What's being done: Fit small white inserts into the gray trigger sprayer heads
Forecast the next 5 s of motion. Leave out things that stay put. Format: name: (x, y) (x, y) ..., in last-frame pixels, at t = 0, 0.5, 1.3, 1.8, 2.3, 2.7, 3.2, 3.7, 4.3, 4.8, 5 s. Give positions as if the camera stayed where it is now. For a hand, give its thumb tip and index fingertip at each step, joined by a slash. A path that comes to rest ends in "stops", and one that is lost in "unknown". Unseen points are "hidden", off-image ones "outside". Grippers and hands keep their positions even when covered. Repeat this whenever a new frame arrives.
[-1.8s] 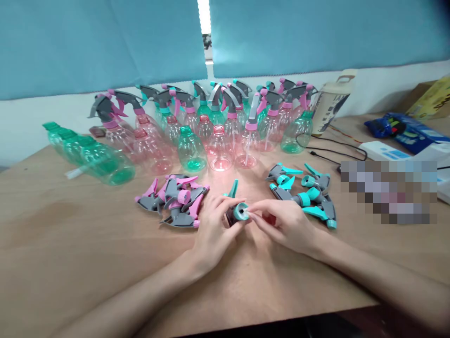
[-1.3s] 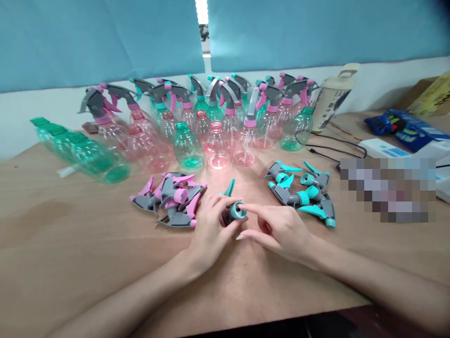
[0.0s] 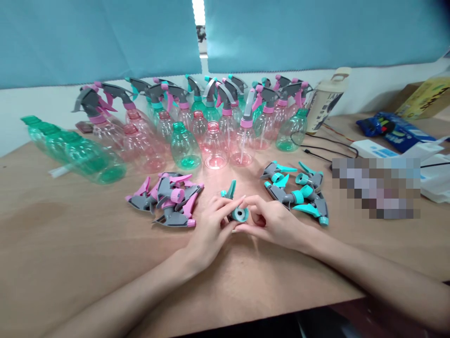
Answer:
small white ring insert: (240, 214) (242, 215) (239, 212) (238, 211) (239, 214) (242, 213) (254, 221) (251, 206) (253, 202) (247, 202) (246, 214)
left hand: (237, 219)/(249, 202) (238, 220)/(248, 207) (238, 219)/(248, 208) (235, 217)/(244, 199) (236, 220)/(248, 201) (241, 221)/(250, 211) (241, 222)/(252, 211) (238, 219)/(247, 200) (240, 216)/(245, 196) (244, 222)/(249, 201) (243, 222)/(250, 209)
right hand: (240, 230)/(239, 208) (239, 231)/(240, 210) (239, 237)/(236, 215) (240, 225)/(240, 205) (242, 227)/(239, 210) (242, 226)/(237, 213) (241, 227)/(243, 220) (246, 207)/(251, 202) (254, 205)/(256, 206) (252, 204)/(243, 200) (247, 210)/(237, 208)

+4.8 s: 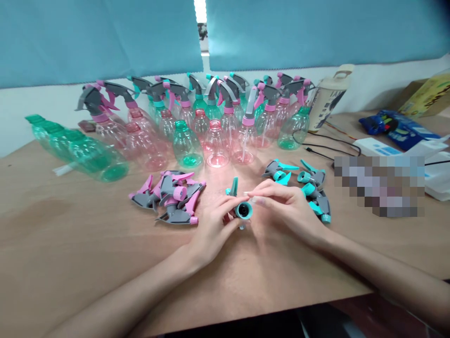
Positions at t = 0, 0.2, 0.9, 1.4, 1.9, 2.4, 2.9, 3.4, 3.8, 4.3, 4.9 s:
gray and teal trigger sprayer head: (241, 208) (241, 210) (242, 211) (241, 211) (240, 210) (242, 209) (241, 212) (242, 211) (243, 211) (172, 175) (198, 175)
small white ring insert: (250, 199) (248, 211) (246, 213) (245, 214) (246, 216) (246, 213) (247, 213) (248, 213) (246, 213) (169, 179) hidden
left hand: (246, 219)/(251, 199) (245, 219)/(252, 207) (243, 221)/(251, 202) (242, 220)/(251, 204) (245, 222)/(256, 203) (244, 221)/(256, 206) (245, 221)/(256, 210) (245, 223)/(254, 208) (249, 223)/(251, 206) (179, 188)/(181, 168) (196, 206)/(198, 185)
right hand: (254, 201)/(246, 198) (249, 208)/(239, 205) (259, 214)/(255, 195) (257, 219)/(247, 205) (257, 214)/(245, 194) (254, 217)/(245, 196) (254, 217)/(245, 217) (254, 216)/(249, 212) (249, 208)/(246, 196) (261, 207)/(260, 207) (250, 209)/(248, 199)

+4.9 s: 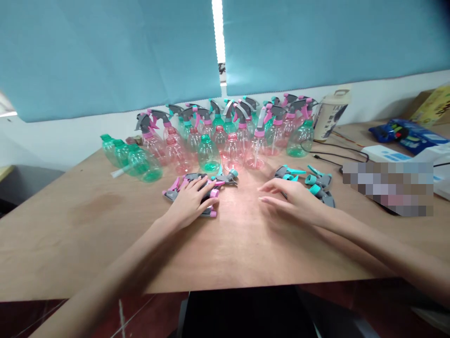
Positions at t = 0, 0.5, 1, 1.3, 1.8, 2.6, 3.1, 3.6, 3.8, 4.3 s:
gray and teal trigger sprayer head: (285, 174) (285, 174) (285, 174) (285, 174) (283, 173) (255, 199) (252, 209) (260, 209) (257, 205) (251, 204)
gray and teal trigger sprayer head: (294, 191) (294, 191) (294, 191) (294, 191) (295, 191) (292, 186) (290, 181) stops
left hand: (217, 198)/(219, 183) (204, 205)/(207, 188) (217, 189)/(224, 179) (275, 177)/(285, 175) (280, 175)/(288, 167) (257, 206)/(244, 200) (246, 212)/(248, 205) (247, 214)/(254, 208) (239, 208)/(255, 203) (241, 207)/(252, 199)
right hand: (262, 199)/(260, 193) (217, 202)/(216, 190) (240, 209)/(236, 196) (310, 214)/(301, 208) (292, 208)/(287, 188) (253, 207)/(253, 185) (264, 215)/(251, 212) (251, 220)/(243, 204) (250, 212)/(248, 201) (248, 208)/(246, 194)

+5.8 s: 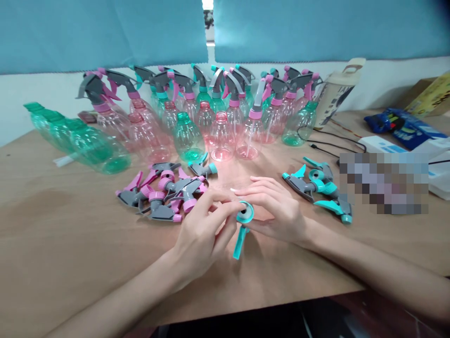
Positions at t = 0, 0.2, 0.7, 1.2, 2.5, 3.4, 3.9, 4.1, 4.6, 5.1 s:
small white ring insert: (244, 211) (245, 213) (244, 214) (241, 216) (236, 199) (240, 212) (241, 213) (242, 215) (242, 213) (245, 215)
left hand: (232, 213)/(246, 209) (234, 215)/(247, 210) (234, 214)/(241, 212) (230, 206)/(235, 217) (231, 209)/(239, 203) (235, 209)/(237, 206) (237, 213)/(238, 209) (237, 216)/(236, 216) (237, 213)/(234, 217) (243, 228)/(249, 219)
right hand: (239, 217)/(237, 204) (239, 218)/(238, 206) (239, 219)/(236, 210) (239, 218)/(236, 213) (236, 226)/(237, 205) (237, 234)/(231, 208) (240, 228)/(233, 206) (242, 229)/(234, 205) (242, 225)/(234, 203) (246, 225)/(237, 205)

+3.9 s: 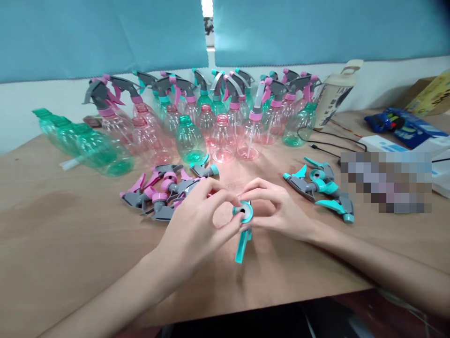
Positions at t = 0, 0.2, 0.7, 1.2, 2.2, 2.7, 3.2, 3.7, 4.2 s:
gray and teal trigger sprayer head: (244, 216) (244, 217) (246, 216) (248, 217) (239, 198) (222, 195) (208, 193) stops
small white ring insert: (243, 212) (245, 214) (245, 212) (247, 215) (234, 191) hidden hidden hidden hidden
gray and teal trigger sprayer head: (301, 185) (301, 185) (301, 185) (301, 185) (301, 185) (301, 185) (301, 185) (316, 186) (298, 183)
left hand: (240, 212)/(241, 208) (240, 215)/(239, 215) (239, 212)/(237, 216) (245, 226)/(251, 218) (220, 246)/(223, 222) (206, 237)/(213, 229) (239, 239)/(244, 235) (305, 194)/(309, 189) (306, 191)/(296, 188)
right hand: (243, 227)/(236, 205) (245, 228)/(237, 205) (245, 224)/(237, 203) (248, 224)/(240, 204) (230, 201)/(230, 191) (212, 194)/(217, 186) (263, 201)/(257, 186) (322, 185)/(321, 176) (309, 195)/(317, 159)

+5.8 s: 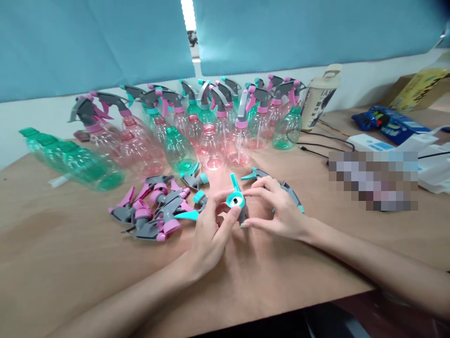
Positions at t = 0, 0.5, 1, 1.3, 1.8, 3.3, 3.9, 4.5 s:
gray and teal trigger sprayer head: (237, 204) (244, 205) (247, 202) (246, 204) (246, 205) (240, 211) (240, 213) (243, 214)
small white ring insert: (236, 200) (244, 207) (246, 207) (246, 209) (246, 210) (242, 217) (240, 220) hidden
left hand: (239, 209)/(237, 197) (244, 214)/(246, 207) (243, 216)/(244, 206) (242, 216)/(247, 208) (239, 214)/(249, 209) (237, 217)/(241, 216) (237, 220)/(243, 219) (235, 222)/(239, 228)
right hand: (244, 225)/(241, 197) (246, 214)/(240, 199) (246, 216)/(243, 203) (246, 217)/(242, 204) (244, 220)/(241, 205) (242, 224)/(239, 214) (243, 228)/(235, 216) (243, 230)/(236, 217)

